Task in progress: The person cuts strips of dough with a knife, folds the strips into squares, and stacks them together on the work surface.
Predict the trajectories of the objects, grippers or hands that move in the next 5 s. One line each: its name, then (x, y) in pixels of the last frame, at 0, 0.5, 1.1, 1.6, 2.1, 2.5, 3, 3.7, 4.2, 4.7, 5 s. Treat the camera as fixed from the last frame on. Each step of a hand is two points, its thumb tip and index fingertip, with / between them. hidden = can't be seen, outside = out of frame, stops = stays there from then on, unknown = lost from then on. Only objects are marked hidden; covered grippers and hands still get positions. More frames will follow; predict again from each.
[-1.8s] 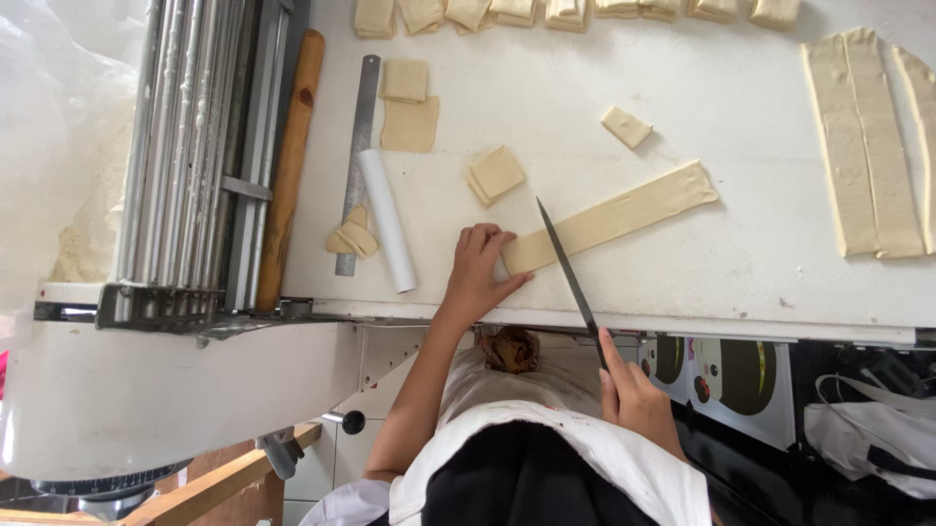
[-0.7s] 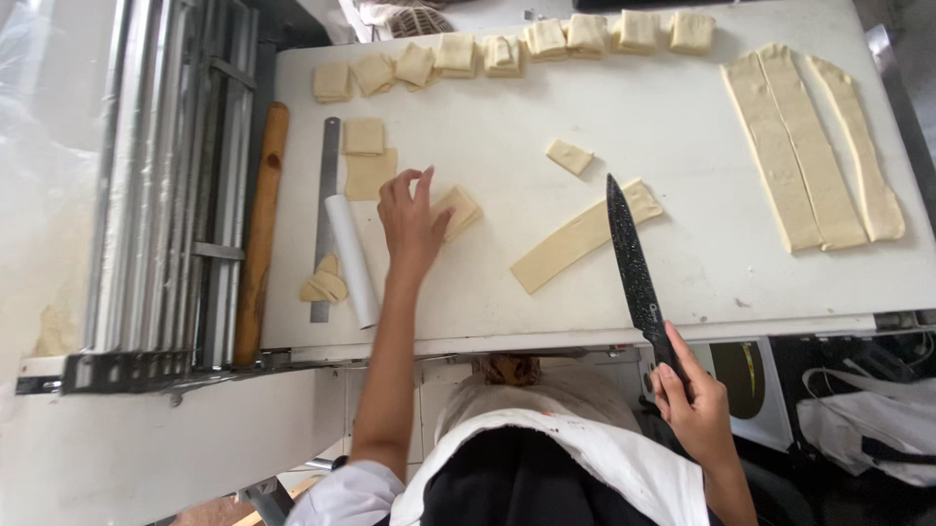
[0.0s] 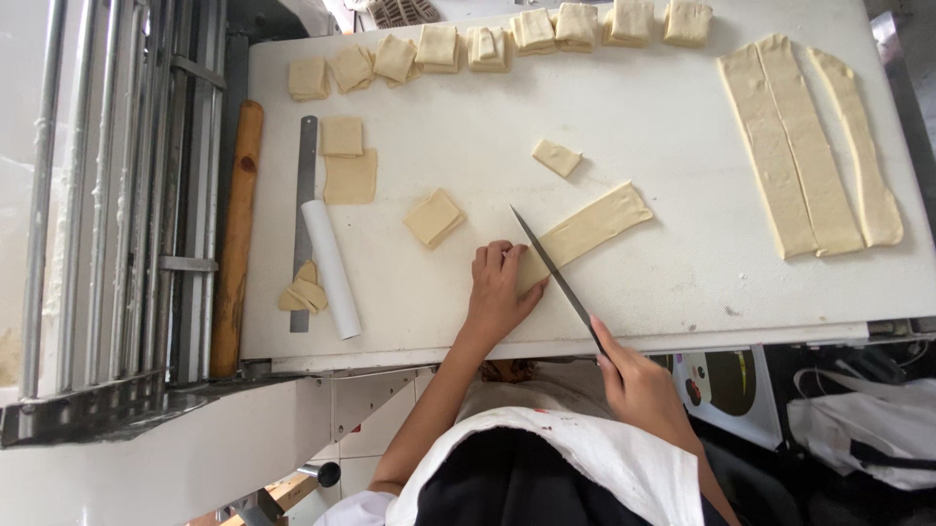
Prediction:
black kitchen knife: (566, 289) (642, 275) (625, 266) (717, 236) (629, 275) (688, 239) (681, 268) (712, 256) (698, 202) stops
dough square: hidden hidden hidden (560, 250) (568, 255) (543, 268) (543, 268) (543, 268) (543, 268) hidden hidden
dough square: hidden hidden hidden hidden hidden hidden hidden (586, 228) (594, 228) (567, 246) hidden
left hand: (543, 283)/(524, 248) (588, 281)/(548, 227) (592, 258)/(573, 220) (554, 272)/(519, 219) (584, 273)/(560, 236) (623, 256)/(580, 201) (621, 237)/(601, 196) (580, 243)/(558, 197) (489, 286)/(470, 271) (548, 285)/(529, 240) (541, 260)/(538, 260)
right hand: (598, 360)/(594, 313) (665, 345)/(667, 303) (648, 331)/(645, 288) (732, 306)/(736, 266) (657, 331)/(649, 295) (708, 308)/(709, 269) (693, 326)/(694, 285) (727, 329)/(739, 294) (597, 242)/(602, 198) (575, 246)/(568, 234) (570, 260)/(548, 234)

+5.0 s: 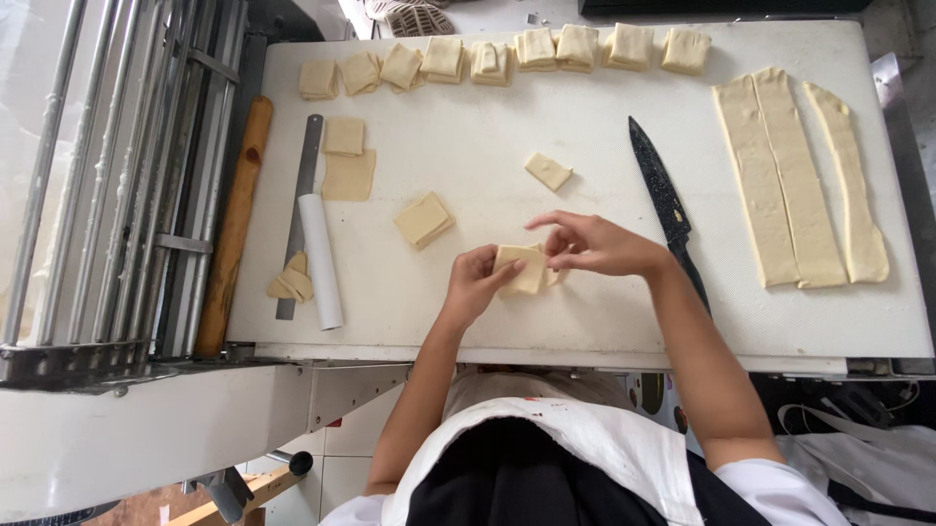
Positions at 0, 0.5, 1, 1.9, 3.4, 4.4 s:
long dough strip: (756, 183) (756, 183) (756, 183) (756, 183) (723, 154) (658, 208)
stack of dough squares: (521, 269) (516, 265) (521, 278) (471, 188) stops
small dough scrap: hidden (535, 154) (546, 171) stops
left hand: (521, 262)/(519, 262) (515, 273)/(496, 250) (520, 280)/(502, 253) (497, 205)/(485, 181) (686, 227)/(697, 196) (615, 273)/(614, 272)
right hand: (546, 261)/(528, 235) (528, 173)/(518, 148) (532, 285)/(529, 265) (742, 257)/(786, 241) (784, 165)/(775, 159) (716, 157)/(670, 150)

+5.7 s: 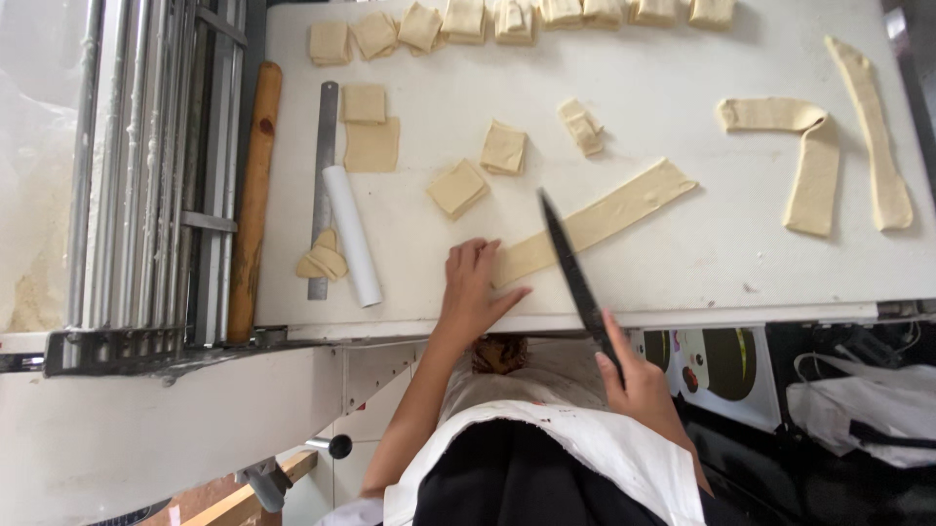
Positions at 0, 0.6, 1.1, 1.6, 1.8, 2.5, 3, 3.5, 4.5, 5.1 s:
black kitchen knife: (579, 288) (551, 304) (635, 297) (725, 261) (760, 250) (865, 210) (898, 202) (903, 202) (711, 213) (833, 183)
dough square: hidden hidden (512, 283) (513, 221) (514, 134) (497, 136) (496, 128) (490, 134) (499, 136) hidden
left hand: (523, 290)/(497, 246) (522, 284)/(503, 245) (503, 297)/(493, 252) (495, 221)/(500, 205) (496, 136)/(497, 125) (496, 137)/(479, 103) (504, 148)/(490, 117) (495, 141)/(489, 115) (576, 253)/(560, 224) (496, 126)/(461, 111)
right hand: (602, 360)/(611, 312) (589, 362)/(586, 309) (646, 357)/(645, 303) (680, 324)/(687, 274) (693, 318)/(703, 269) (723, 302)/(735, 256) (730, 300)/(744, 254) (727, 302)/(741, 255) (651, 311)/(644, 268) (755, 281)/(756, 235)

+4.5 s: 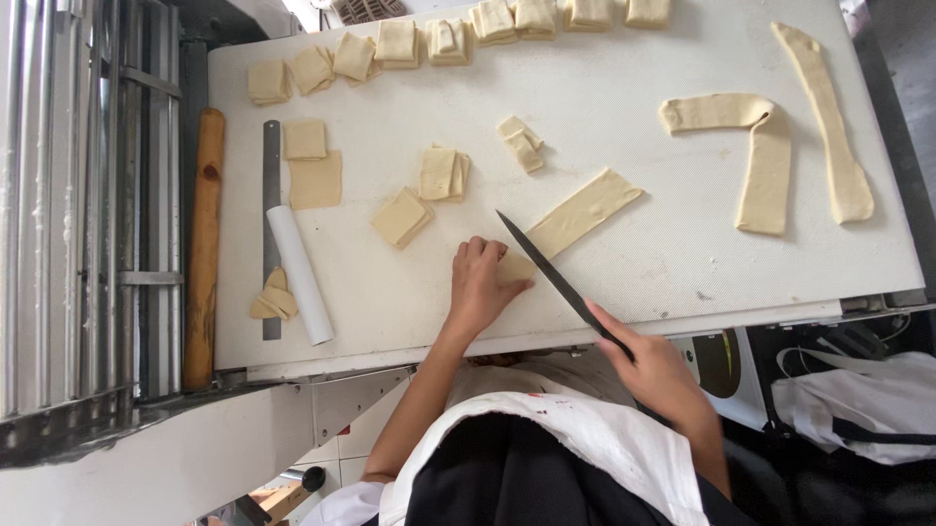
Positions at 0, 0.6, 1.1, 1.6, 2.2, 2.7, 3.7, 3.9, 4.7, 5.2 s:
black kitchen knife: (565, 286) (677, 246) (670, 215) (632, 197) (568, 241) (578, 237) (558, 256) (527, 260) (571, 249) (587, 271)
stack of dough squares: (442, 174) (442, 174) (454, 167) (448, 178) (432, 202) (431, 181) (422, 168) stops
left hand: (525, 283)/(505, 255) (437, 160)/(403, 147) (476, 178)/(421, 139) (474, 197)/(430, 139) (440, 211)/(411, 141) (448, 189)/(410, 124) (530, 273)/(513, 234) (513, 285)/(496, 242) (497, 296)/(479, 243) (559, 249)/(544, 211)
right hand: (597, 342)/(588, 298) (703, 307)/(704, 258) (703, 275)/(699, 227) (673, 250)/(659, 204) (621, 280)/(597, 237) (636, 280)/(613, 234) (592, 313)/(583, 270) (554, 316)/(547, 273) (594, 312)/(593, 267) (607, 331)/(603, 288)

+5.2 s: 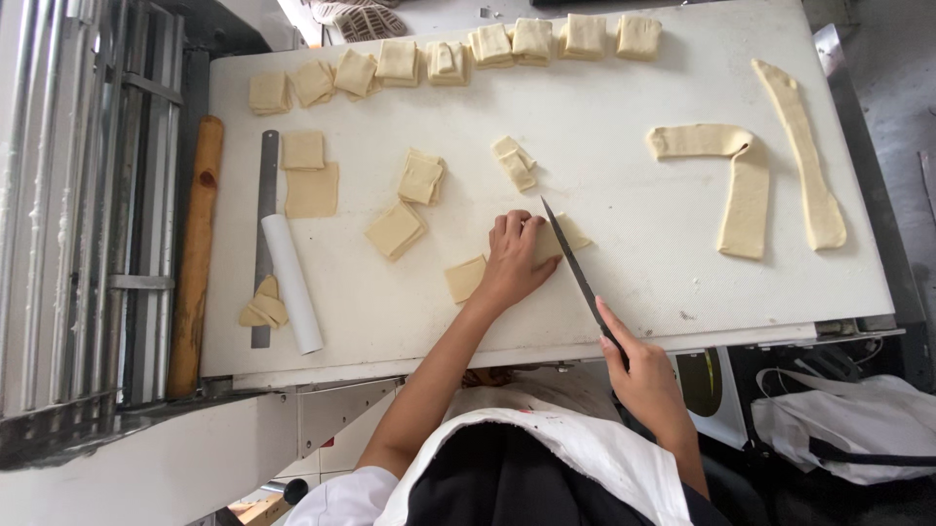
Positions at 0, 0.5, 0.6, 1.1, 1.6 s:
black kitchen knife: (582, 283) (576, 274) (578, 278) (613, 296) (707, 299)
dough square: hidden hidden (542, 257) (485, 280) hidden
left hand: (554, 262)/(541, 224) (554, 266)/(545, 229) (547, 265)/(542, 225) (484, 288)/(494, 264) (566, 250)/(568, 218)
right hand: (600, 343)/(598, 300) (601, 335)/(600, 292) (601, 338)/(601, 296) (641, 357)/(636, 309) (709, 350)/(722, 305)

